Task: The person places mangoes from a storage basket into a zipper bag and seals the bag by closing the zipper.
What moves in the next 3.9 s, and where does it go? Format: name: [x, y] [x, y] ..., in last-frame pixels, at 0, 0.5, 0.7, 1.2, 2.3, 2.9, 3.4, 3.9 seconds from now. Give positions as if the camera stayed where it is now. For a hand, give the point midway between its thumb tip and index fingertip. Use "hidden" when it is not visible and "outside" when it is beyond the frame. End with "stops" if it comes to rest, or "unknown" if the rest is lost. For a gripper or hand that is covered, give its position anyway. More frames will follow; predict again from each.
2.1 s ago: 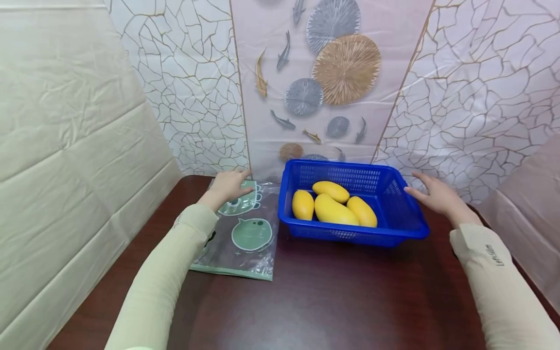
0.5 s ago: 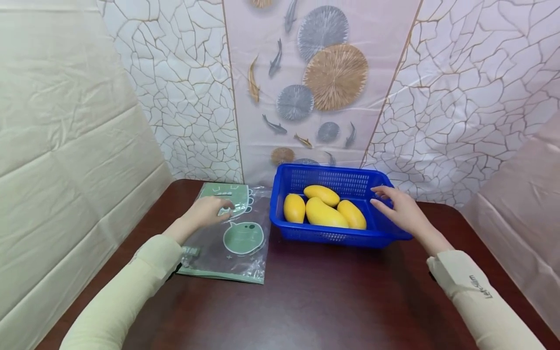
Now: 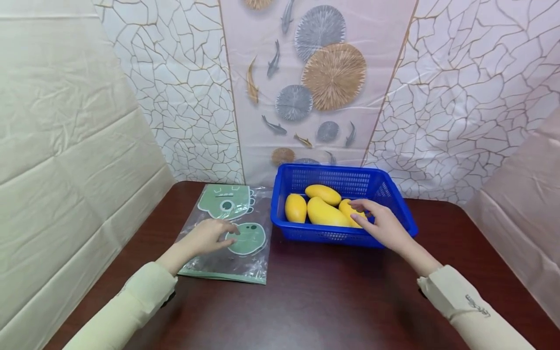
left hand: [245, 237] [241, 248] [241, 252] [236, 262] [227, 271] [226, 266] [231, 258] [235, 253]
right hand: [353, 209] [332, 227] [323, 238] [304, 256] [273, 276] [265, 281] [259, 283] [261, 256]

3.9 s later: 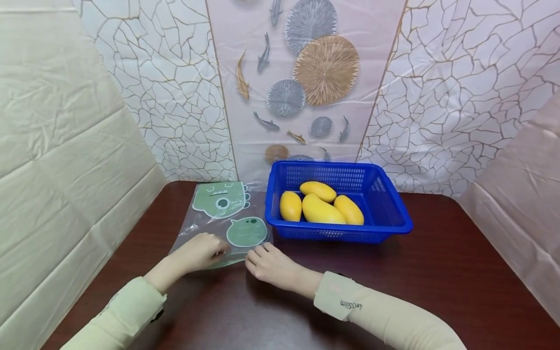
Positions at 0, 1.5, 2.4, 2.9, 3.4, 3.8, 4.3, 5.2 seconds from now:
left hand: [228, 254] [229, 217] [230, 250] [231, 262] [233, 259] [238, 249] [251, 232] [284, 211]
right hand: [256, 256] [253, 273] [251, 276] [256, 272] [267, 256] [279, 243] [300, 227] [324, 207]

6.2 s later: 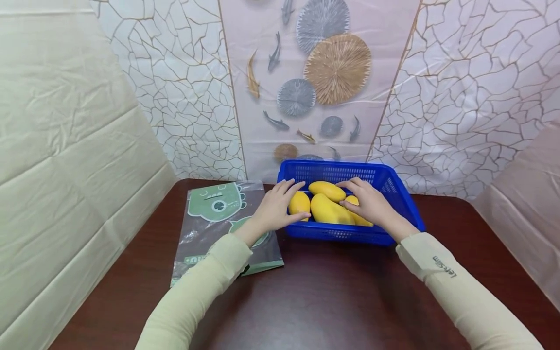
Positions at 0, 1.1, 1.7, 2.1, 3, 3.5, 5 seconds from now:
large yellow mango: [330, 211] [330, 211] [330, 211] [329, 211] [328, 211] hidden [337, 190]
right hand: [344, 194] [340, 197] [336, 210] [332, 213] [329, 213] unknown

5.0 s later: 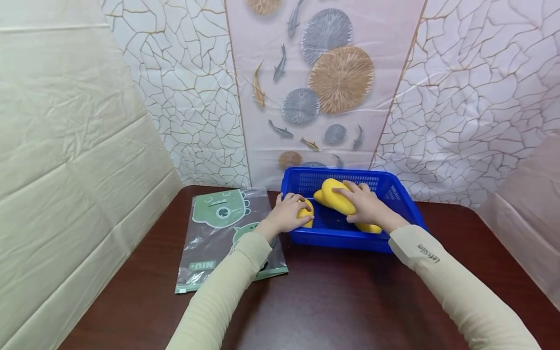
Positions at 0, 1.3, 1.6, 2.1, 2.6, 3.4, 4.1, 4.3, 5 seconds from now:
large yellow mango: [340, 196] [344, 199] [345, 201] [342, 209] [340, 214] [334, 218] [330, 220] [327, 222] [315, 236]
left hand: [317, 214] [311, 213] [308, 214] [299, 221] [288, 232] [259, 245] [240, 262] [239, 266] [233, 270]
right hand: [344, 202] [348, 203] [350, 205] [347, 214] [345, 219] [338, 227] [335, 227] [331, 230] [323, 245]

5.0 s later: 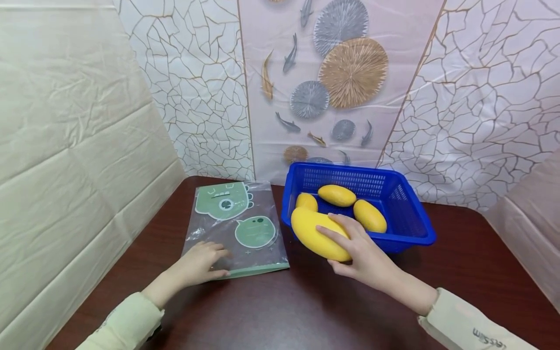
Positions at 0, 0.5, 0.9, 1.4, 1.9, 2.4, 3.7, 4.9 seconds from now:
large yellow mango: [320, 234] [311, 249] [305, 259] [300, 266] [297, 269] [291, 271] [274, 273] [253, 271]
left hand: [236, 264] [230, 274] [228, 274] [229, 273] [228, 266] [230, 254] [234, 255] [235, 256]
right hand: [328, 243] [318, 259] [313, 269] [308, 276] [305, 279] [298, 280] [279, 281] [263, 284]

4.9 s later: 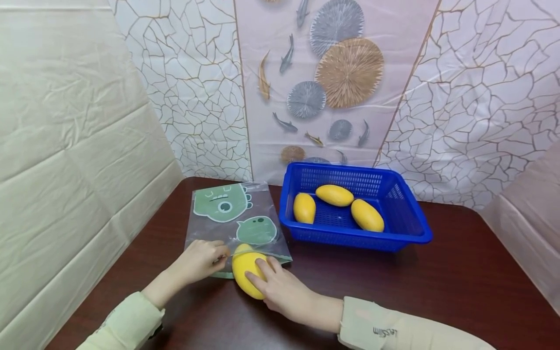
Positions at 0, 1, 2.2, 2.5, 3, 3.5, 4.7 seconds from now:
large yellow mango: [251, 271] [247, 261] [246, 231] stops
right hand: [262, 284] [255, 279] [250, 252] [249, 248] [249, 260] [259, 284] [283, 260]

